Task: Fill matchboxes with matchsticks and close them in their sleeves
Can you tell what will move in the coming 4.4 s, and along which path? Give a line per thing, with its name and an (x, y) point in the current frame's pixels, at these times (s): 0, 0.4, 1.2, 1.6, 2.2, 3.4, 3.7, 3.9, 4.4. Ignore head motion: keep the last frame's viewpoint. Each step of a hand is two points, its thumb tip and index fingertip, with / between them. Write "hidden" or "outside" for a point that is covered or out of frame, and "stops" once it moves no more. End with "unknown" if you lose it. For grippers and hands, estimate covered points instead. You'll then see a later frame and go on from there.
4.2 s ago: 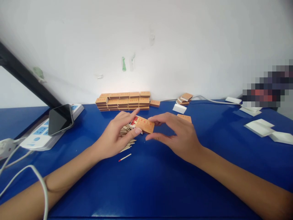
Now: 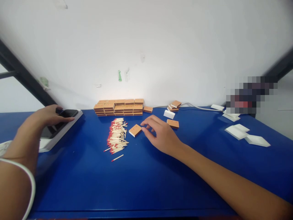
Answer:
black smartphone: (62, 119) (62, 120) (62, 123) (62, 125) (62, 124) (57, 125) stops
white matchbox tray: (169, 114) (169, 114) (169, 114) (169, 114) (169, 114) (168, 115) (166, 113) (146, 119) (131, 129)
left hand: (78, 120)/(64, 113) (79, 117)/(67, 120) unknown
right hand: (145, 127)/(141, 128) (145, 127)/(141, 127) (145, 127)/(141, 127) (145, 127)/(141, 127) (150, 122)/(147, 123) (170, 116)/(171, 117) (170, 115)/(170, 117) (152, 121)/(152, 123) (135, 131)/(136, 134)

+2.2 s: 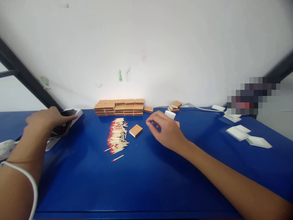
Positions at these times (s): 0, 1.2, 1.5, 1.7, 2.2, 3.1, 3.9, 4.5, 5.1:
white matchbox tray: (170, 114) (169, 116) (167, 114) (146, 120) (130, 129) (124, 121) (130, 129) (127, 122) (127, 123)
left hand: (83, 116)/(56, 114) (125, 129)/(128, 123) (126, 129)/(128, 123) (128, 132)/(129, 117) (131, 137)/(132, 124) (124, 127)/(125, 116) (130, 136)/(133, 123) (127, 129)/(128, 119) (127, 129)/(128, 119)
right hand: (151, 122)/(148, 124) (171, 116)/(171, 117) (171, 115)/(171, 118) (153, 122)/(152, 124) (136, 132)/(137, 134) (137, 131)/(137, 134) (140, 129)/(139, 131) (125, 153)/(122, 153) (120, 159)/(123, 159)

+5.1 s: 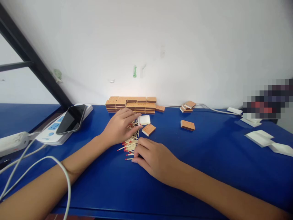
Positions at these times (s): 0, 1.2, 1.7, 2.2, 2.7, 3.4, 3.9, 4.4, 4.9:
white matchbox tray: (144, 120) (147, 125) (145, 119) (144, 120) (150, 127) (145, 120) stops
small bunch of matchsticks: (130, 159) (149, 127) hidden hidden hidden hidden hidden hidden hidden
small bunch of matchsticks: hidden (135, 151) (135, 151) (136, 154) (150, 125) hidden hidden hidden hidden
small bunch of matchsticks: hidden hidden hidden hidden hidden (132, 152) (146, 129) (144, 121) hidden
left hand: (143, 127)/(144, 116) (145, 132)/(147, 120) (144, 127)/(144, 115) (143, 126)/(143, 116) (148, 134)/(150, 121) (144, 127)/(145, 115) (144, 128)/(146, 117) (145, 128)/(146, 115) (144, 126)/(145, 115)
right hand: (135, 157)/(138, 158) (155, 124)/(156, 126) (147, 136)/(148, 137) (141, 149)/(143, 151) (157, 123)/(156, 126) (138, 150)/(138, 152) (151, 128)/(151, 132) (150, 130)/(148, 132) (140, 143)/(142, 144)

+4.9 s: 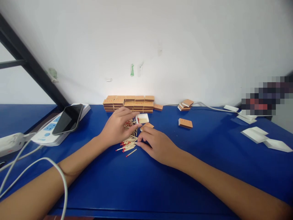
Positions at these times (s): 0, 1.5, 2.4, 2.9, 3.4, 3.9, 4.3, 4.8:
white matchbox tray: (142, 119) (143, 120) (142, 121) (142, 120) (142, 121) (144, 124) (146, 125) (146, 127)
small bunch of matchsticks: (131, 153) (132, 157) (144, 143) (144, 146) (145, 147) (145, 129) (147, 125) (148, 126)
left hand: (141, 125)/(142, 114) (143, 127)/(143, 115) (141, 127)/(142, 116) (141, 127)/(142, 116) (142, 127)/(142, 117) (144, 132)/(145, 119) (147, 134)/(149, 120) (147, 135)/(149, 121)
right hand: (138, 142)/(140, 143) (138, 154)/(139, 155) (150, 138)/(151, 141) (150, 142)/(153, 145) (147, 146)/(149, 146) (151, 131)/(152, 134) (152, 126)/(153, 128) (153, 127)/(154, 130)

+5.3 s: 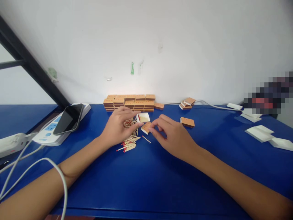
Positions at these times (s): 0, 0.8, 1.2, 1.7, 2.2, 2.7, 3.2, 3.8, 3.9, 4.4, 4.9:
white matchbox tray: (143, 117) (142, 116) (142, 116) (142, 117) (146, 123) (145, 120) (145, 120) (148, 124) (149, 125) (145, 117) (145, 118)
small bunch of matchsticks: hidden (131, 153) (133, 155) (132, 154) (149, 120) hidden hidden hidden hidden hidden hidden
small bunch of matchsticks: hidden hidden hidden hidden hidden hidden (131, 150) (149, 121) (148, 122) hidden hidden
left hand: (145, 127)/(145, 115) (142, 122)/(141, 111) (142, 123)/(141, 112) (143, 123)/(142, 111) (147, 130)/(148, 117) (145, 126)/(146, 114) (145, 126)/(145, 114) (147, 131)/(148, 118) (149, 132)/(150, 120) (144, 124)/(144, 112) (144, 124)/(144, 113)
right hand: (152, 127)/(152, 129) (135, 151)/(136, 151) (135, 151)/(137, 151) (135, 151)/(138, 152) (156, 119)/(155, 122) (142, 137)/(143, 136) (135, 150)/(137, 151) (155, 120)/(155, 123) (155, 121)/(154, 124) (140, 143)/(138, 143) (136, 149)/(134, 146)

